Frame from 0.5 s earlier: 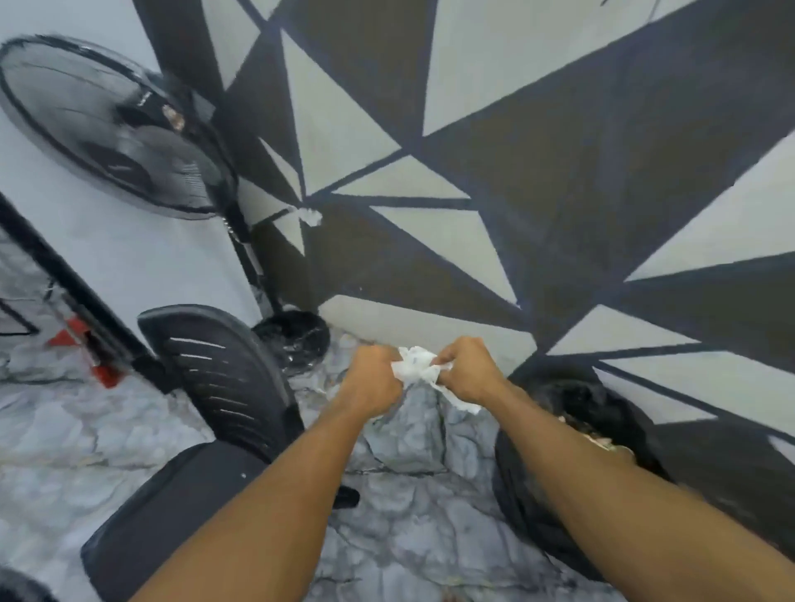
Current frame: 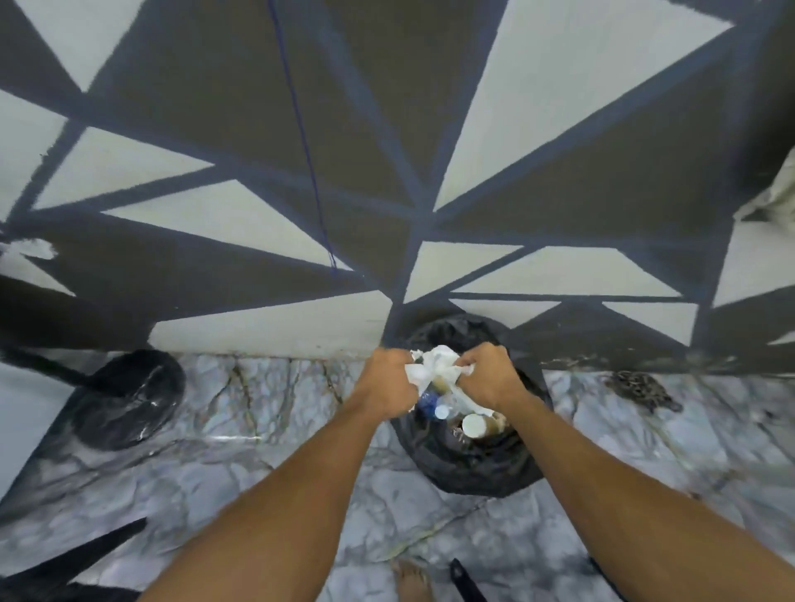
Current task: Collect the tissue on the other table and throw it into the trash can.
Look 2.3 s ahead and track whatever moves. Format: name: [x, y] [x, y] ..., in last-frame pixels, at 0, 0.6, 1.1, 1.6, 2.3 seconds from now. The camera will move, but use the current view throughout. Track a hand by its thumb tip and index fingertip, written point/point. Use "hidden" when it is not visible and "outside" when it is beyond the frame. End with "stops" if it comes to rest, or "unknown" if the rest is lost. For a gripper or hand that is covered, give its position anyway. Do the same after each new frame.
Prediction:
crumpled white tissue: [437, 369] [492, 344] [483, 343] [468, 386] [489, 359]
left hand: [410, 388]/[416, 378] [484, 356]/[480, 327] [471, 359]/[474, 337] [453, 397]/[460, 375] [477, 356]/[490, 340]
right hand: [461, 381]/[455, 373] [500, 358]/[501, 344] [504, 365]/[501, 354] [488, 420]/[480, 408] [497, 356]/[502, 347]

